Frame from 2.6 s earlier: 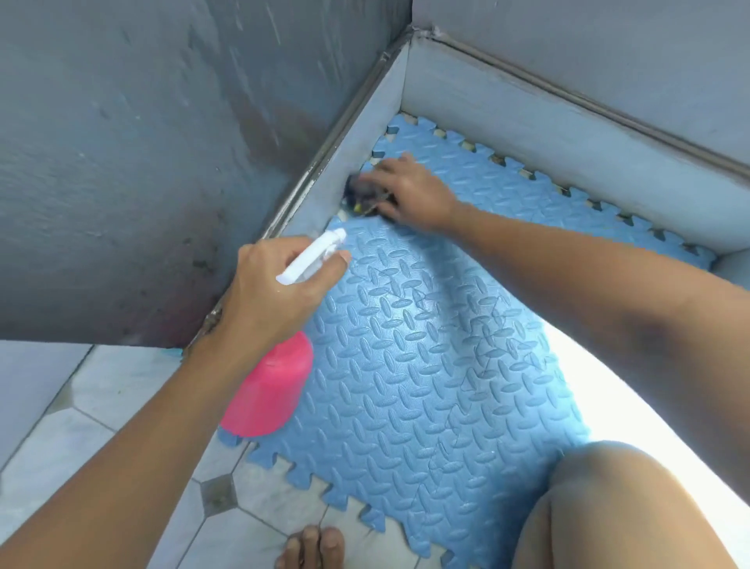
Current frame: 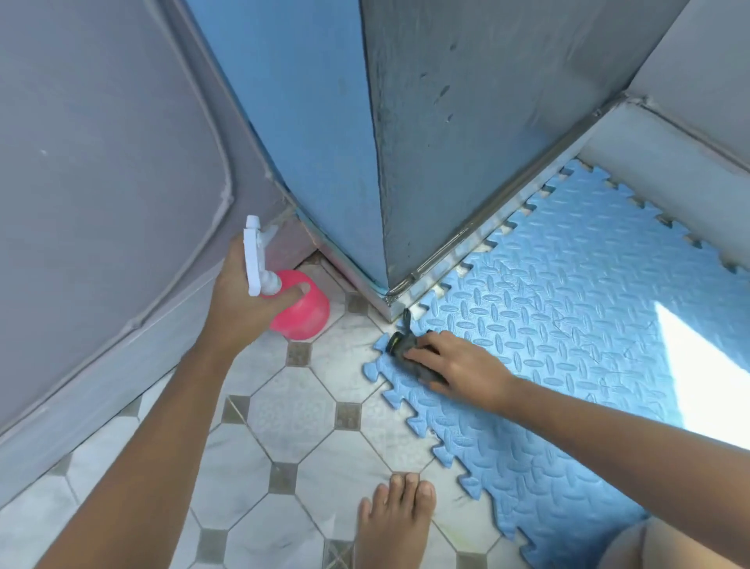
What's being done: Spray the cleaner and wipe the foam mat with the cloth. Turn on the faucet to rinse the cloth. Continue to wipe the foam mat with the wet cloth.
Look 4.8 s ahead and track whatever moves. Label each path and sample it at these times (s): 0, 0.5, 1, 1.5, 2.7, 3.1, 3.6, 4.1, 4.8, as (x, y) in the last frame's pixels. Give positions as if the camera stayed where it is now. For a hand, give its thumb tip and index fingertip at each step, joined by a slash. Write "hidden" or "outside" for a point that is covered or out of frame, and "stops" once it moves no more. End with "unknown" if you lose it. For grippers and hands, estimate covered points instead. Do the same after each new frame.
pink spray bottle: (295, 303) (299, 280) stops
dark grey and yellow cloth: (412, 354) (434, 321) (605, 252) outside outside outside outside outside (603, 297)
left hand: (304, 280)/(267, 222) (419, 274)/(406, 286) unknown
right hand: (422, 375)/(408, 351) (438, 346)/(434, 319) (616, 239)/(608, 225) outside unknown

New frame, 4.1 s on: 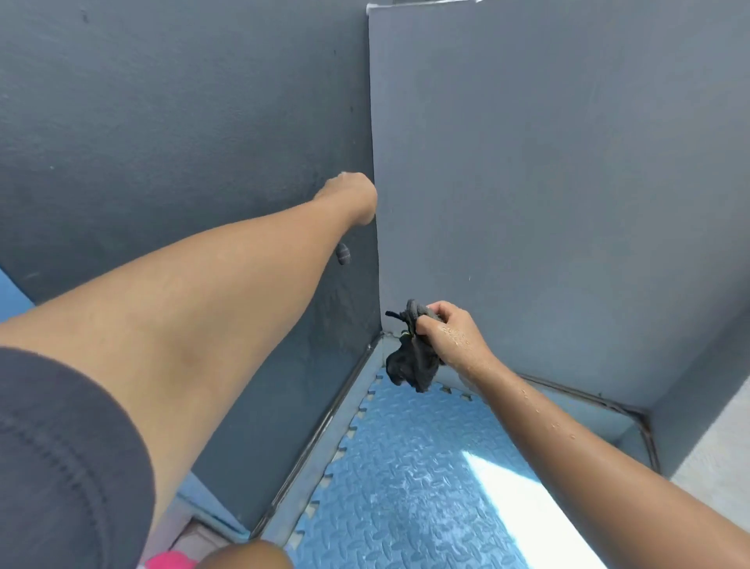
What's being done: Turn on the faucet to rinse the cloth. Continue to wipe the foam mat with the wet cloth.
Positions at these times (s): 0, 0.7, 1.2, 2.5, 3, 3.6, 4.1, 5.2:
dark grey and yellow cloth: (412, 352) (416, 461) (401, 424) (540, 438) (529, 458) outside (420, 491) outside
left hand: (351, 207)/(350, 206) (362, 452)/(359, 438) (364, 453)/(367, 434) stops
right hand: (421, 326)/(420, 328) (444, 489)/(446, 471) (397, 446)/(402, 432) (548, 459)/(555, 456) (516, 474)/(526, 470) outside (412, 521)/(416, 490) outside

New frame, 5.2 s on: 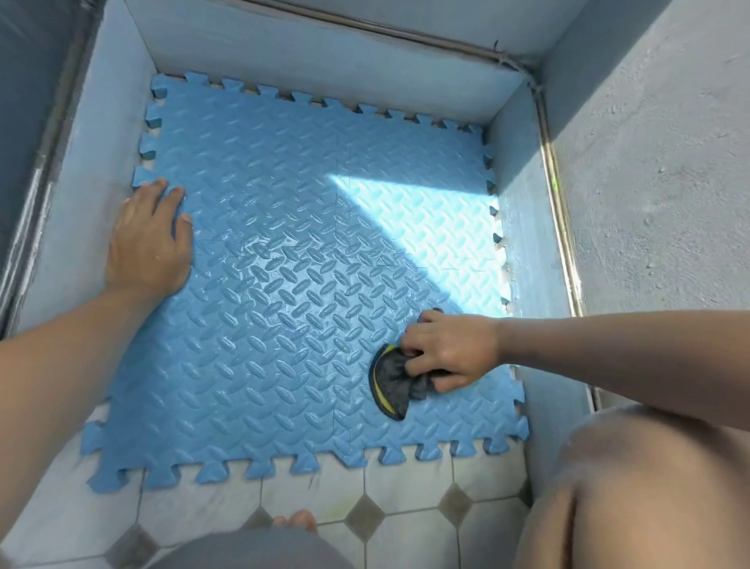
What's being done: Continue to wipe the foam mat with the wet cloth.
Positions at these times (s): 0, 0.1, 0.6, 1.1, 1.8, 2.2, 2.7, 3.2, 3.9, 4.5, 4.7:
dark grey and yellow cloth: (400, 378) (415, 314) (438, 415) (399, 247) (435, 195) (249, 139) (453, 148) (168, 106) (373, 175) (439, 184) (398, 168)
left hand: (180, 212)/(170, 188) (181, 212)/(171, 188) (181, 211)/(172, 187) (181, 213)/(172, 189) (182, 213)/(172, 188) (181, 214)/(172, 191) (182, 216)/(173, 190) (181, 216)/(172, 191) (181, 214)/(173, 190) (182, 217)/(172, 193) (183, 277)/(170, 257)
right hand: (430, 381)/(420, 367) (441, 327)/(434, 311) (474, 418)/(456, 406) (395, 278)/(397, 259) (439, 187)/(444, 180) (248, 164)/(249, 148) (458, 145)/(465, 147) (180, 139)/(184, 128) (371, 206)/(372, 191) (441, 180)/(450, 174) (388, 178)/(397, 175)

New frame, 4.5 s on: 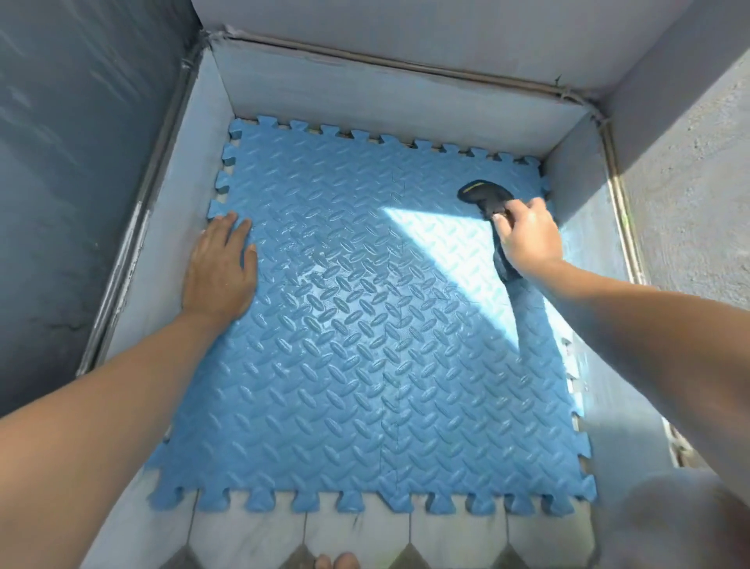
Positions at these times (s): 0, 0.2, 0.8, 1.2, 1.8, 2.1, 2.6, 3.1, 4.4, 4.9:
dark grey and yellow cloth: (495, 217) (453, 203) (261, 429) (421, 236) (442, 361) (475, 324) (529, 251) (305, 168) (372, 209) (301, 387)
left hand: (248, 247)/(240, 225) (245, 304)/(234, 283) (196, 414)/(179, 375) (201, 413)/(196, 382) (282, 337)/(266, 304) (300, 312)/(278, 280) (300, 314)/(278, 281) (298, 313)/(277, 281) (221, 419)/(200, 385) (221, 421)/(199, 383)
right hand: (497, 214)/(505, 207) (442, 212)/(451, 209) (305, 443)/(292, 419) (418, 252)/(428, 249) (467, 358)/(457, 341) (489, 360)/(490, 344) (536, 249)/(541, 239) (306, 194)/(310, 185) (377, 227)/(380, 217) (341, 383)/(322, 367)

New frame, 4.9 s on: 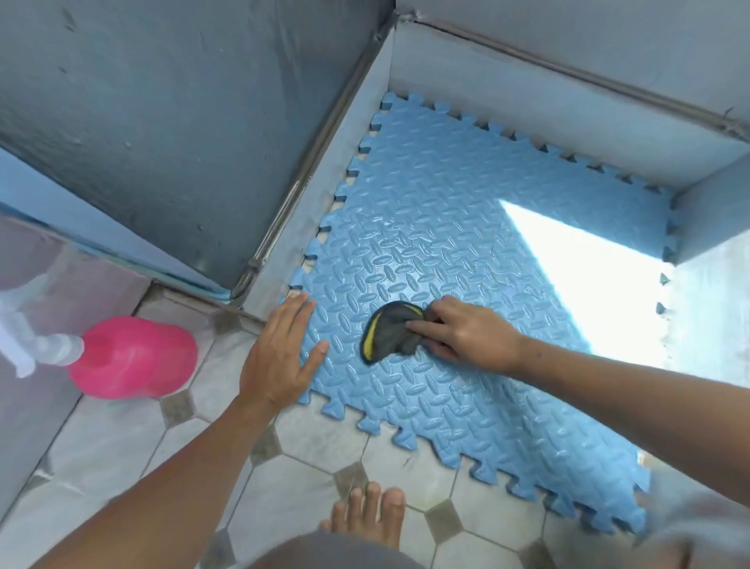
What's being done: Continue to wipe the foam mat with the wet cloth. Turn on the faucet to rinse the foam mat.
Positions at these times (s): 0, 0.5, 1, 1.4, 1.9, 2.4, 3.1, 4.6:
pink spray bottle: (122, 355) (122, 355) (122, 355) (131, 350) (61, 400) (72, 396) stops
dark grey and yellow cloth: (394, 331) (440, 231) (319, 308) (213, 351) (144, 349) (178, 354) stops
blue foam mat: (483, 287) (483, 287) (483, 287) (483, 287) (483, 287) (484, 298) (511, 293) (429, 203)
left hand: (324, 337)/(310, 303) (324, 333)/(310, 301) (223, 378)/(214, 372) (166, 367)/(80, 357) (105, 404)/(42, 435) (314, 336)/(271, 329) (352, 202)/(321, 246) outside
right hand: (426, 340)/(412, 321) (429, 254)/(437, 238) (325, 345)/(322, 324) (223, 369)/(217, 347) (177, 324)/(150, 304) (406, 308)/(379, 300) (512, 131)/(491, 122) outside

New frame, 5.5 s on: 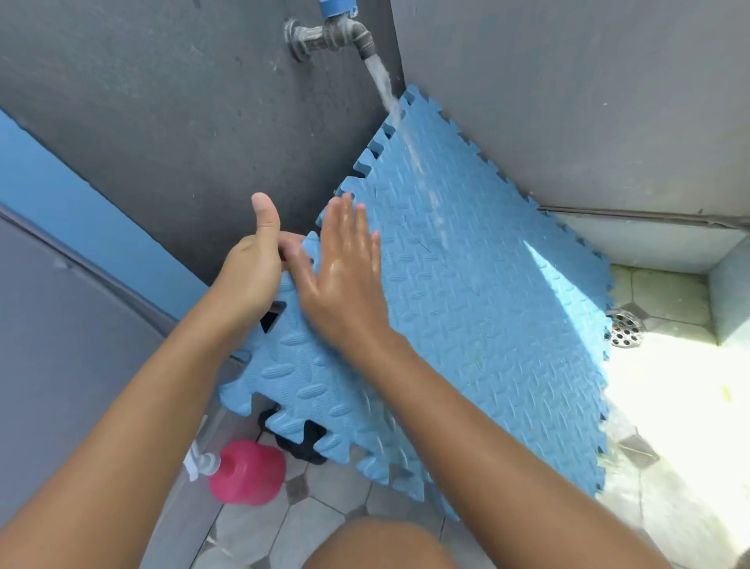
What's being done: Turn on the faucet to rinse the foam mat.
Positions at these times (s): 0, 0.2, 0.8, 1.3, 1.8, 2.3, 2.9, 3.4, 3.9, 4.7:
blue foam mat: (445, 311) (439, 313) (427, 313) (416, 305) (435, 298) (438, 312) (436, 320) (430, 317) (433, 308) (399, 169)
blue faucet handle: (337, 7) (337, 7) (337, 7) hidden hidden hidden hidden hidden hidden outside
left hand: (264, 190)/(317, 252) (255, 191)/(326, 247) (359, 220)/(312, 249) (360, 212)/(338, 235) (362, 210)/(342, 232) (362, 211)/(341, 234) (361, 218)/(342, 238) (360, 219)/(340, 238) (362, 220)/(343, 240) (330, 238)/(321, 248)
right hand: (297, 242)/(340, 201) (316, 336)/(343, 274) (358, 221)/(381, 190) (470, 149)/(479, 153) (405, 237)/(425, 207) (508, 326)/(538, 306) (447, 215)/(464, 188) (577, 296)/(593, 299) (405, 185)/(412, 160) outside

